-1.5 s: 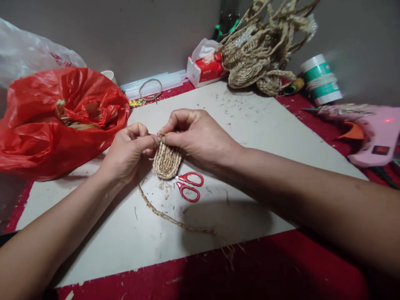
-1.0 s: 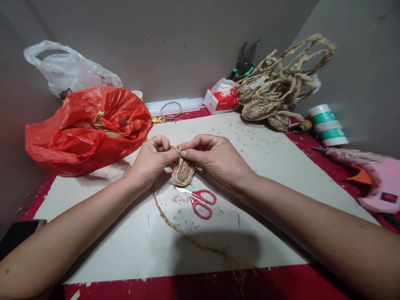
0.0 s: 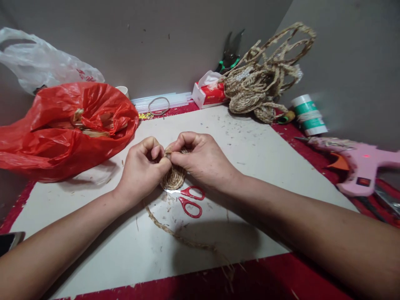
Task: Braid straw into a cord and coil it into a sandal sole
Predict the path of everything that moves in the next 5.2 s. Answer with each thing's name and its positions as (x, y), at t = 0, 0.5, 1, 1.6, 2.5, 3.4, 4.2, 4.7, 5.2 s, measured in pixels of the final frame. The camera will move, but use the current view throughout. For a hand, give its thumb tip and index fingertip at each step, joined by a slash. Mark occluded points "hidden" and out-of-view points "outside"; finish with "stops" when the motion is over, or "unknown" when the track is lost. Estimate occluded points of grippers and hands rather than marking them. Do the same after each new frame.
small woven straw sandal: (174, 175) (172, 166) (164, 164) (166, 167) (166, 165) (171, 166) (167, 157) (169, 161) (153, 146)
left hand: (167, 162)/(154, 162) (171, 152)/(158, 147) (162, 151)/(155, 144) (163, 153)/(152, 145) (159, 153)/(162, 131) (161, 156)/(173, 138) (166, 156)/(168, 147) (165, 158)/(172, 148) (147, 141)/(148, 132)
right hand: (172, 157)/(175, 156) (165, 150)/(173, 149) (168, 148)/(163, 149) (174, 154)/(162, 155) (172, 157)/(165, 160) (172, 156)/(168, 157) (174, 148)/(174, 147) (167, 148)/(171, 148) (154, 149)/(151, 149)

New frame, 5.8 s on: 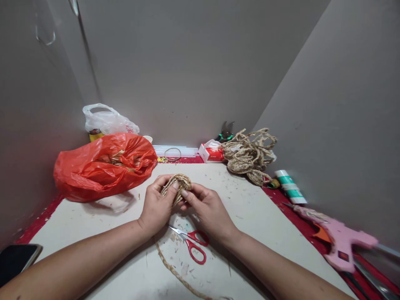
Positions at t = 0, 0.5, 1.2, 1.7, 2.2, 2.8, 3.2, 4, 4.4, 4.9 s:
small woven straw sandal: (178, 187) (183, 185) (179, 191) (180, 193) (179, 189) (181, 189) (177, 185) (181, 198) (179, 190) (176, 189)
left hand: (178, 183)/(180, 180) (177, 179)/(184, 173) (176, 176)/(181, 181) (180, 182)/(181, 179) (175, 174)/(183, 176) (181, 182)/(187, 179) (176, 178)/(180, 175) (185, 196)/(187, 196) (183, 187)/(183, 187) (182, 191)/(184, 184)
right hand: (180, 190)/(177, 192) (185, 185)/(181, 185) (186, 188)/(180, 189) (185, 186)/(182, 185) (185, 183)/(182, 187) (187, 183)/(184, 190) (184, 186)/(182, 180) (184, 209)/(176, 190) (186, 202)/(185, 170) (188, 191)/(186, 194)

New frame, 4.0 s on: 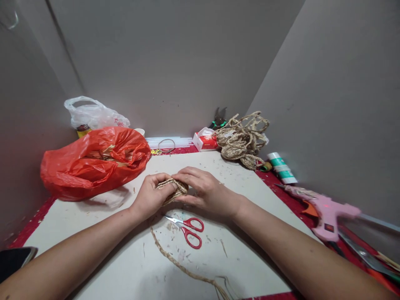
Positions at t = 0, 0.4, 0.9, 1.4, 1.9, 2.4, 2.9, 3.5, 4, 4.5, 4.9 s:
small woven straw sandal: (174, 189) (172, 182) (169, 181) (172, 182) (165, 173) (174, 176) (176, 179) (177, 181) (177, 181) (178, 185) (178, 184)
left hand: (178, 186)/(180, 187) (176, 178)/(176, 178) (175, 182)/(177, 175) (175, 183)/(177, 176) (165, 167)/(165, 164) (168, 168)/(171, 165) (170, 170)/(172, 171) (172, 170)/(173, 171) (172, 169)/(176, 170) (178, 182)/(180, 181) (178, 183)/(183, 176)
right hand: (177, 200)/(168, 181) (179, 193)/(176, 160) (181, 182)/(179, 185) (181, 181)/(180, 187) (186, 167)/(182, 168) (179, 172)/(177, 181) (180, 171)/(179, 183) (181, 174)/(180, 184) (178, 177)/(177, 185) (177, 184)/(176, 189) (177, 184)/(177, 189)

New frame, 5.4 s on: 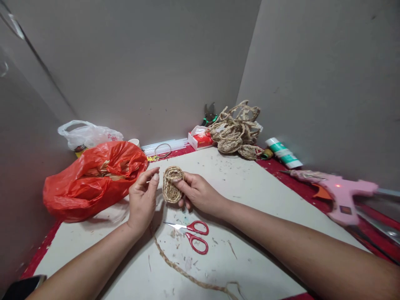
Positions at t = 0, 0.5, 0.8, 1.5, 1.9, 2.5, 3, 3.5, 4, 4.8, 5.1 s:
small woven straw sandal: (173, 185) (165, 177) (162, 173) (172, 186) (167, 188) (168, 193) (168, 192) (168, 195) (164, 191) (165, 190) (163, 195)
left hand: (158, 176)/(159, 169) (165, 178)/(167, 175) (159, 181)/(163, 171) (177, 189)/(168, 169) (173, 185)/(170, 175) (178, 192)/(171, 183) (173, 184)/(170, 182) (173, 185)/(170, 187) (169, 180)/(167, 181) (170, 183)/(167, 180) (168, 183)/(165, 183)
right hand: (170, 180)/(172, 188) (168, 183)/(169, 185) (175, 173)/(181, 178) (176, 175)/(186, 186) (175, 180)/(172, 179) (173, 184)/(179, 185) (173, 184)/(176, 185) (173, 189)/(176, 190) (199, 163)/(193, 159) (397, 223)/(395, 228) (325, 193)/(345, 211)

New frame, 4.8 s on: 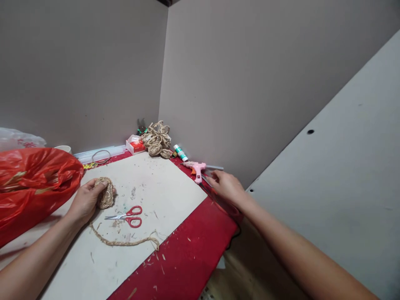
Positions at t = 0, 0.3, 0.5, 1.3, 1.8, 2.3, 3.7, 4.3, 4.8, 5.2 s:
pink hot glue gun: (197, 169) (197, 169) (192, 170) (137, 187) (143, 182) (141, 189) (140, 190) (141, 189) (141, 191) (136, 197)
right hand: (207, 178)/(208, 181) (193, 173)/(199, 179) (192, 174)/(196, 177) (132, 183)/(134, 194) (134, 186)/(137, 199) (130, 193)/(130, 196) (128, 194)/(127, 190) (128, 195)/(128, 190) (129, 199)/(131, 202) unknown

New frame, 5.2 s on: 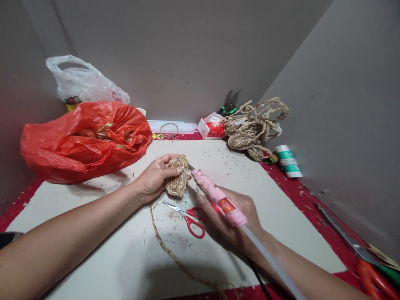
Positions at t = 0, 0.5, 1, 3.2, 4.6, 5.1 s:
pink hot glue gun: (217, 200) (203, 204) (208, 201) (226, 202) (232, 202) (213, 206)
left hand: (186, 171)/(184, 158) (186, 173)/(185, 161) (185, 172)/(181, 161) (189, 180)/(192, 168) (194, 178)/(193, 168) (195, 180)/(195, 172)

